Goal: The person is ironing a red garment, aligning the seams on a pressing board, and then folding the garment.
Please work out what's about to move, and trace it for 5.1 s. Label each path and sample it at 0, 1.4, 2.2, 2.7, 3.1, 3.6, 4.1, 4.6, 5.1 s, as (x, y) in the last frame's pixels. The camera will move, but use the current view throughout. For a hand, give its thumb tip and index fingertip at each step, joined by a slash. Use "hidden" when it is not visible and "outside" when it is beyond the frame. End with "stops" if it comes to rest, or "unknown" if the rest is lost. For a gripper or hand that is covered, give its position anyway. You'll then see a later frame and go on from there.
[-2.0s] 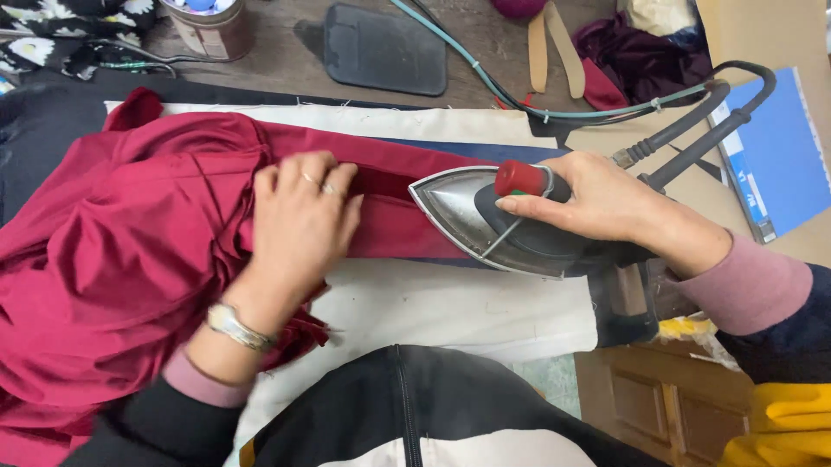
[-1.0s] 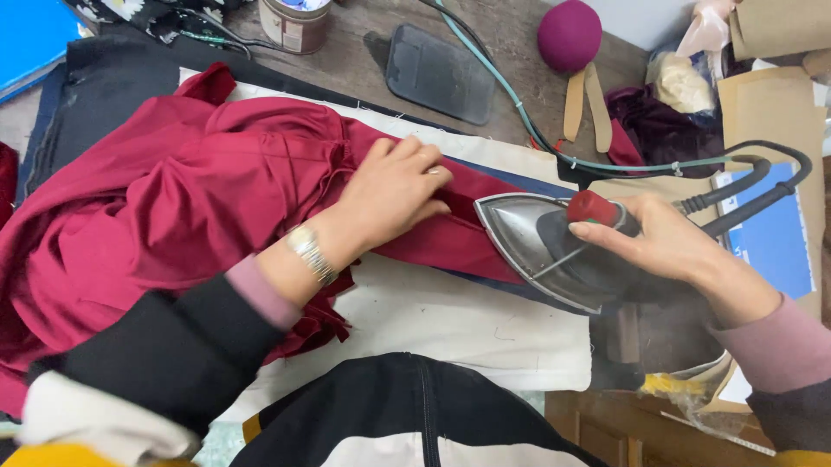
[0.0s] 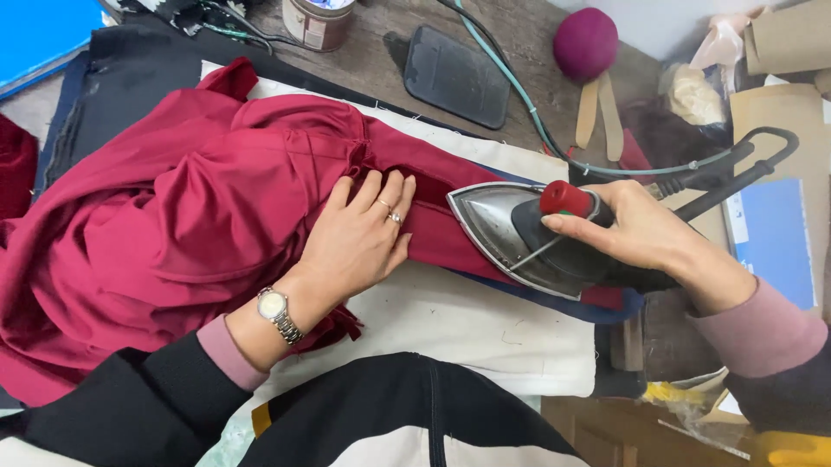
steam iron: (553, 237) (587, 255) (522, 90) (465, 78) stops
wooden tailor's clapper block: (626, 340) (626, 340) (626, 340) (626, 340) (626, 340) (705, 238) (533, 209) (531, 205) (676, 248)
red garment: (214, 221) (246, 237) (247, 208) (270, 196) (382, 197) (363, 220) (259, 253) (254, 248) (287, 244)
left hand: (412, 236)/(410, 178) (358, 200)/(375, 162) (388, 208)/(397, 167) (384, 194)/(387, 158) (549, 248)/(561, 198) (490, 235)/(496, 194) (350, 189)/(363, 138) (345, 191)/(357, 163) (452, 217)/(463, 174)
right hand: (548, 219)/(568, 235) (589, 244)/(624, 250) (510, 39)/(549, 74) (479, 39)/(488, 45) (664, 235)/(680, 225) (661, 257)/(702, 245) (479, 233)/(482, 166) (480, 228)/(484, 164) (648, 269)/(680, 253)

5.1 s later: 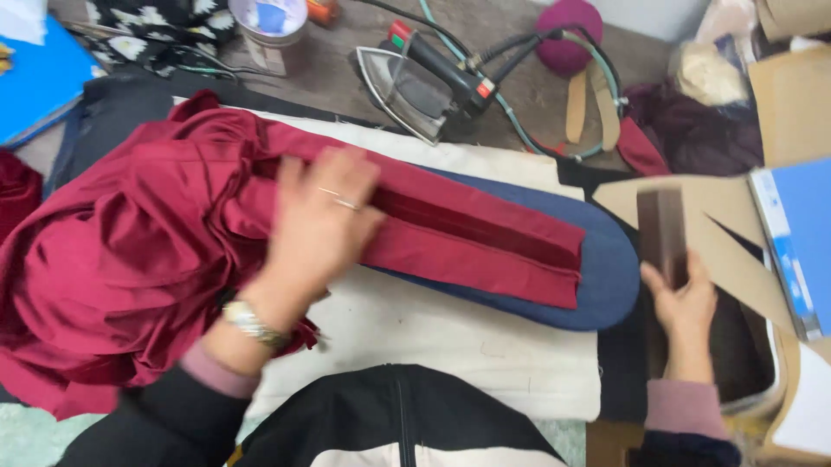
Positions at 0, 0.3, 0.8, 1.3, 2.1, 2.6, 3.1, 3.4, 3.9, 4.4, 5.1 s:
wooden tailor's clapper block: (663, 239) (616, 231) hidden hidden hidden (540, 340) stops
red garment: (182, 246) (174, 254) (191, 259) (180, 266) (99, 274) (39, 268) (83, 247) (75, 225) (81, 228) (62, 231) (23, 247)
left hand: (372, 216)/(372, 170) (439, 265)/(441, 208) (112, 213)/(84, 180) (150, 280)/(129, 281) (55, 176)/(40, 212) outside/(46, 125) (100, 224)/(104, 209) (128, 267)/(107, 283) (189, 295)/(193, 269) (80, 359)/(99, 316) (106, 291)/(129, 265)
right hand: (642, 266)/(682, 246) (606, 263)/(628, 245) (626, 167)/(628, 150) (420, 183)/(416, 167) outside (20, 244)/(69, 215) (182, 220)/(173, 212) (261, 194)/(248, 190) (233, 248)/(233, 249) (256, 161)/(225, 154) (119, 231)/(155, 178)

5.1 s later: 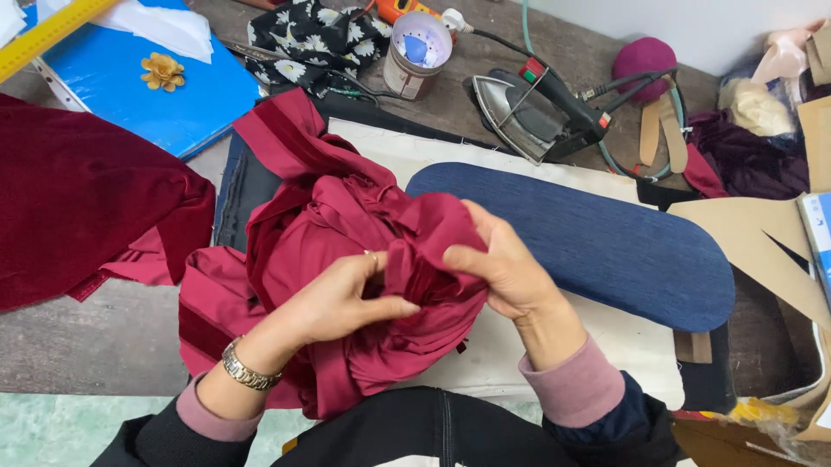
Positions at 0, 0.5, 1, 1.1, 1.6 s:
red garment: (340, 266) (319, 254) (215, 175) (258, 170) (272, 227)
left hand: (409, 304)/(415, 282) (200, 81)/(161, 74) outside outside (166, 127)/(92, 76)
right hand: (435, 255)/(432, 209) (396, 227)/(400, 234) (383, 4)/(383, 6) outside (411, 79)/(435, 94)

